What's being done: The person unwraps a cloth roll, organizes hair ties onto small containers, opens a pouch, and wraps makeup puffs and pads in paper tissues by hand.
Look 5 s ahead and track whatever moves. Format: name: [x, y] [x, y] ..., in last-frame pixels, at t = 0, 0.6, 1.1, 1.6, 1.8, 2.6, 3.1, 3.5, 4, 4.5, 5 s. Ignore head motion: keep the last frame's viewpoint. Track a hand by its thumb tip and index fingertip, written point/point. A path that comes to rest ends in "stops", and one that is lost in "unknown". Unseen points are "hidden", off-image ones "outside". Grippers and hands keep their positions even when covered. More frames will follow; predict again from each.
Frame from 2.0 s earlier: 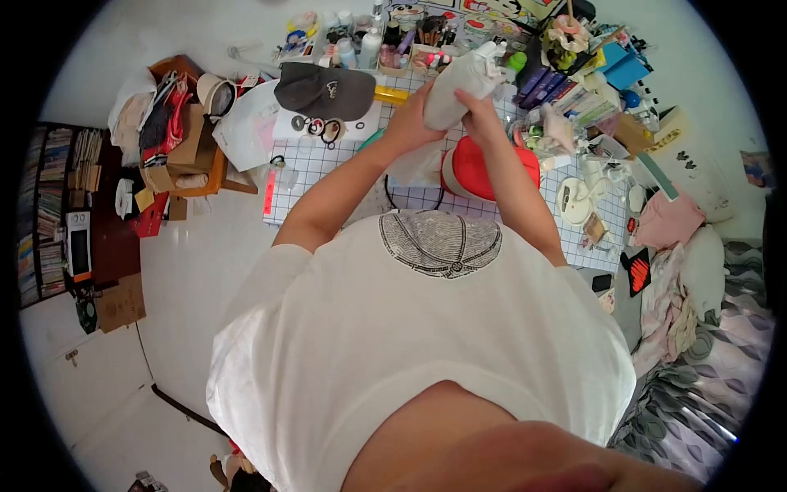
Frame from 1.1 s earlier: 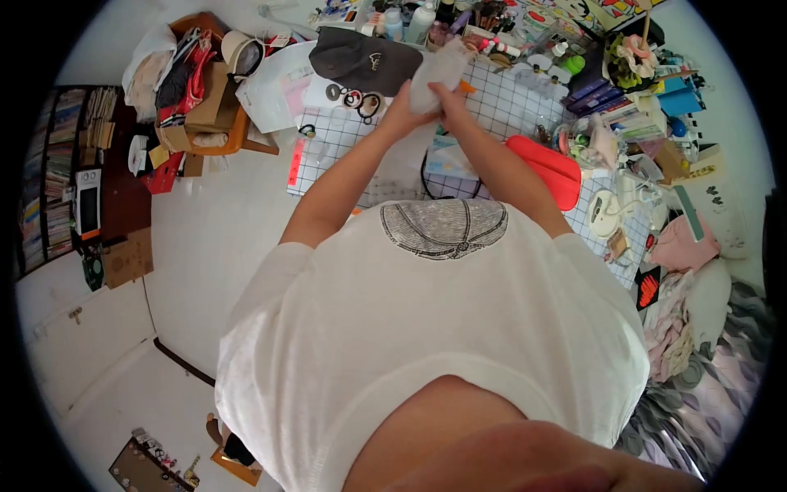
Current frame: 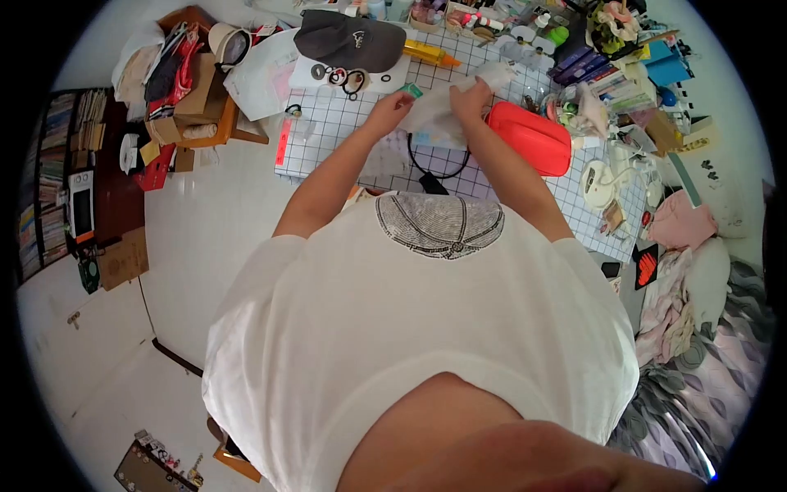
teal tissue packet: [412, 93] [403, 100] [395, 100] [385, 93] stops
small clear plastic jar: hidden hidden hidden [378, 82] [399, 81] [390, 105] [382, 106] [385, 105] [374, 109] [369, 113] [369, 113]
clear plastic jar lid: hidden hidden hidden [363, 79] [397, 70] [371, 110] hidden hidden hidden hidden hidden
thin dark hair tie with red charm: [337, 77] [337, 77] [337, 77] [337, 77] [337, 77] [337, 77] [337, 77] [342, 81] [355, 76] [355, 81] [366, 96]
left hand: [412, 107]/[414, 101] [357, 115]/[357, 109] [315, 124]/[296, 120] [380, 95]/[360, 68] [405, 102]/[392, 68] [375, 121]/[376, 103] [353, 106]/[356, 94] [352, 102]/[356, 94] [361, 78]/[362, 75] [360, 80]/[363, 71] [366, 98]/[369, 83]
right hand: [453, 88]/[479, 78] [431, 108]/[443, 91] [408, 103]/[414, 89] [390, 92]/[401, 76] [397, 89]/[412, 69] [384, 114]/[397, 91] [374, 117]/[385, 93] [377, 116]/[389, 92] [370, 122]/[376, 96] [371, 119]/[379, 93] [373, 92]/[378, 89]

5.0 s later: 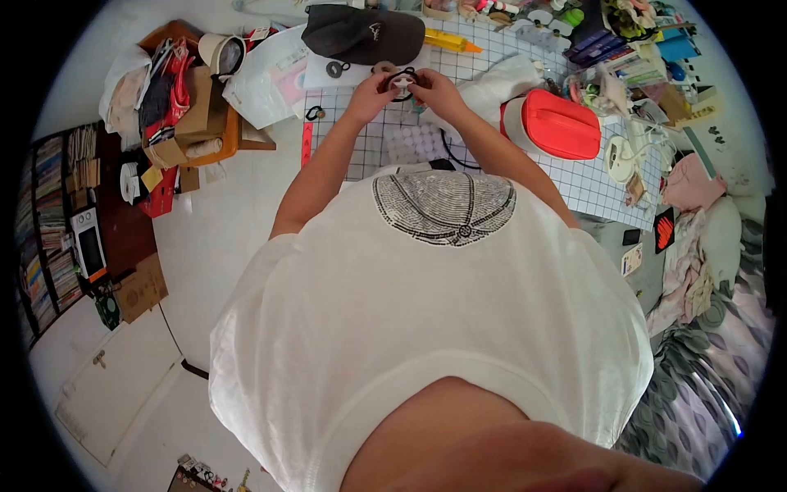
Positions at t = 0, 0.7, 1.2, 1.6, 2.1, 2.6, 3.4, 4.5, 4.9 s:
large black hair tie: [402, 84] [394, 89] [406, 88] [408, 91] [388, 97] [375, 82] [376, 76] [386, 82] [386, 101]
brown fabric hair tie: [385, 69] [385, 69] [385, 69] [385, 69] [385, 69] [385, 69] [380, 65] [406, 78] [399, 96]
left hand: [399, 93]/[399, 77] [397, 97]/[395, 91] [389, 88]/[396, 84] [392, 93]/[395, 91] [389, 105]/[391, 92] [371, 90]/[376, 79] [376, 80]/[377, 71] [401, 84]/[402, 68] [395, 103]/[396, 91]
right hand: [408, 87]/[410, 83] [410, 89]/[409, 85] [427, 85]/[421, 82] [426, 87]/[423, 86] [402, 105]/[403, 103] [412, 94]/[411, 91] [423, 95]/[423, 92] [410, 92]/[411, 76] [408, 96]/[406, 86]

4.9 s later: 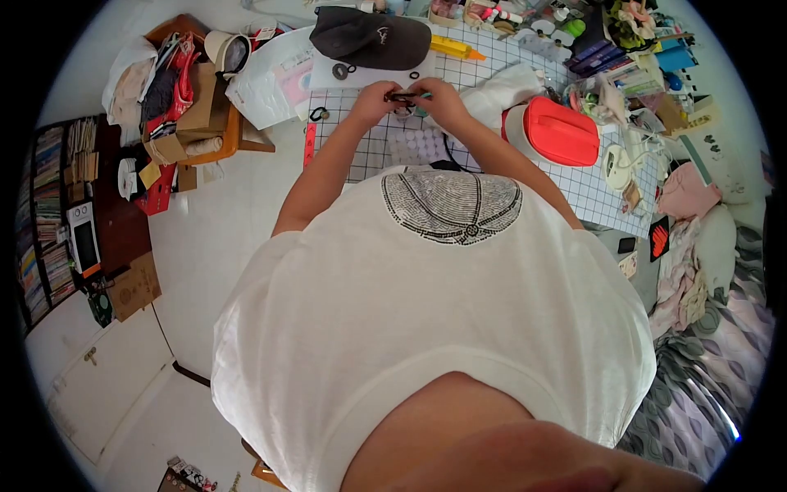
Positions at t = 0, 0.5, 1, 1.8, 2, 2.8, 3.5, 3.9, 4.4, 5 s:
gray fabric hair tie: [339, 71] [339, 71] [339, 71] [339, 71] [339, 71] [380, 84] [405, 99] [400, 103] hidden hidden
black hair tie with pale bead: [320, 114] [320, 114] [320, 114] [320, 114] [320, 114] [320, 114] [320, 114] [320, 114] [316, 115] [348, 113]
small black elastic ring: [414, 75] [414, 75] [414, 75] [414, 75] [414, 75] [404, 105] hidden hidden hidden hidden
pair of small black elastics: hidden hidden hidden [396, 96] [379, 92] stops
left hand: [401, 106]/[402, 94] [398, 109]/[398, 100] [402, 113]/[401, 103] [398, 105]/[393, 101] [372, 88]/[366, 80] [379, 91]/[376, 85] [400, 114]/[401, 105] [400, 113]/[398, 103] [343, 105]/[339, 95] [354, 116]/[351, 108]
right hand: [414, 99]/[413, 90] [410, 107]/[410, 103] [412, 112]/[413, 107] [420, 93]/[415, 87] [424, 93]/[416, 81] [410, 109]/[409, 104] [422, 114]/[410, 101] [415, 119]/[402, 107] stops

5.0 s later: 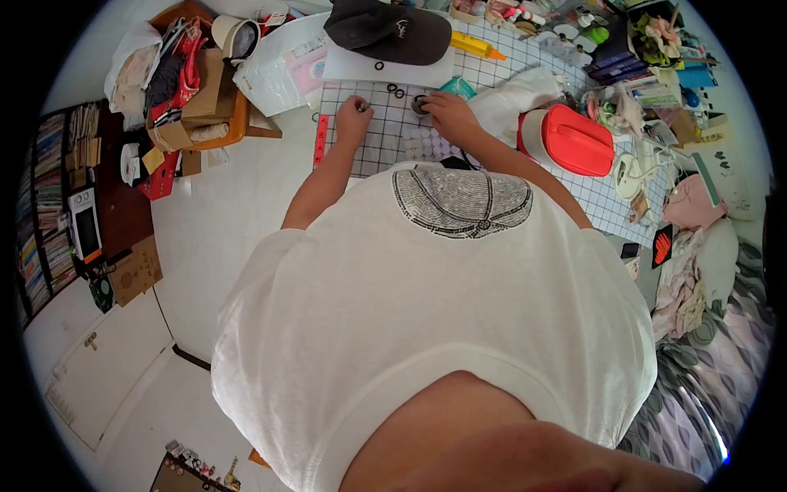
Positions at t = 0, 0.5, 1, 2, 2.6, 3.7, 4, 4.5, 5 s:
small clear plastic jar: [421, 106] [422, 109] [421, 106] [422, 105] [424, 103] [424, 102] [427, 102] [427, 107] [478, 106]
black hair tie with pale bead: [362, 106] [419, 107] [420, 104] hidden hidden hidden hidden hidden hidden
small black elastic ring: [379, 65] [379, 65] [379, 65] [379, 65] [379, 65] [416, 71] hidden hidden hidden
pair of small black elastics: [396, 90] [396, 90] [396, 90] [396, 88] [391, 86] [415, 74] hidden hidden hidden
left hand: [369, 110]/[365, 102] [422, 112]/[425, 102] [407, 106]/[406, 99] [402, 101]/[395, 98] [390, 88]/[384, 89] [416, 77]/[409, 75] [424, 102]/[421, 93] [429, 118]/[430, 92] [482, 117]/[478, 85]
right hand: [436, 116]/[425, 106] [449, 99]/[442, 93] [435, 119]/[422, 107] [437, 108]/[431, 101] [440, 106]/[435, 100] [441, 99]/[438, 91] [431, 114]/[426, 101] [436, 123]/[429, 109] [488, 123]/[483, 102]

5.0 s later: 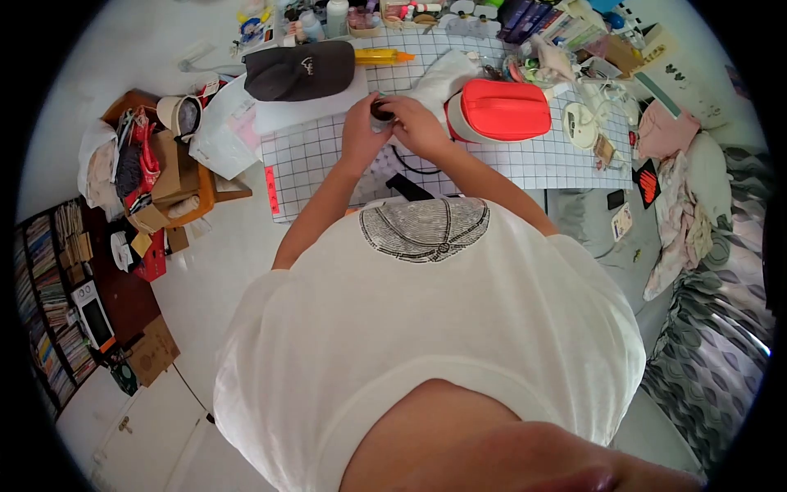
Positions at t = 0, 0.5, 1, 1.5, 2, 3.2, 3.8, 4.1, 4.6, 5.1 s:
small clear plastic jar: [381, 113] [485, 95] [485, 68] [472, 54] [482, 57] [535, 102] [522, 101] [527, 101] [524, 102] [516, 110]
left hand: [392, 122]/[378, 94] [490, 106]/[483, 76] [492, 80]/[478, 49] [480, 66]/[465, 38] [490, 72]/[475, 43] [538, 116]/[528, 83] [530, 112]/[517, 80] [533, 112]/[520, 80] [529, 114]/[518, 82] [520, 121]/[517, 88]
right hand: [397, 125]/[384, 108] [514, 116]/[508, 101] [500, 81]/[498, 73] [483, 92]/[485, 92] [494, 64]/[492, 61] [546, 88]/[541, 76] [540, 102]/[536, 94] [539, 106]/[529, 98] [537, 105]/[531, 97] [526, 116]/[523, 113]

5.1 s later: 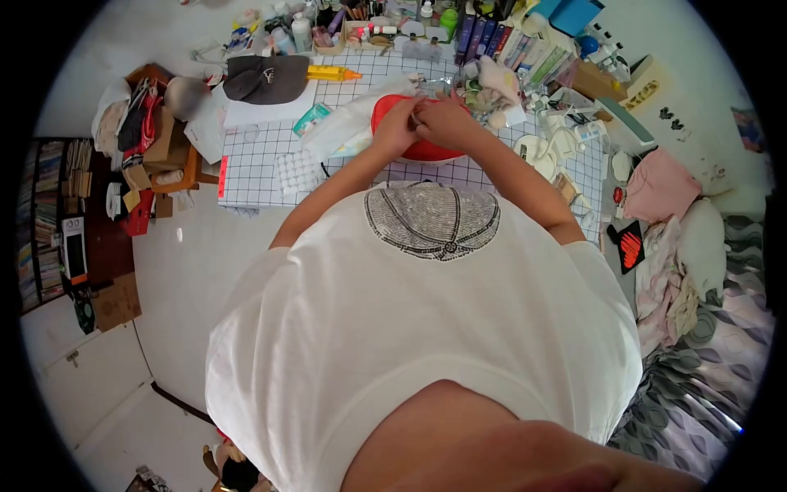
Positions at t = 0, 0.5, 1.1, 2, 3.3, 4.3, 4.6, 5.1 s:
small clear plastic jar: [416, 121] [420, 119] [373, 97] [352, 101] [370, 103] [378, 93] [374, 89] [378, 98]
clear plastic jar lid: hidden hidden hidden [261, 130] [355, 89] stops
left hand: [425, 134]/[424, 100] [411, 136]/[419, 100] [325, 126]/[329, 116] [273, 137]/[269, 128] [350, 81]/[360, 76] [355, 74]/[355, 69] [355, 71]/[358, 72] [358, 79]/[360, 79]
right hand: [423, 126]/[425, 125] [409, 130]/[421, 96] [356, 107]/[375, 84] [336, 112]/[351, 90] [353, 117]/[370, 89] [387, 88]/[386, 82] [385, 91]/[387, 80] [390, 99]/[390, 95]

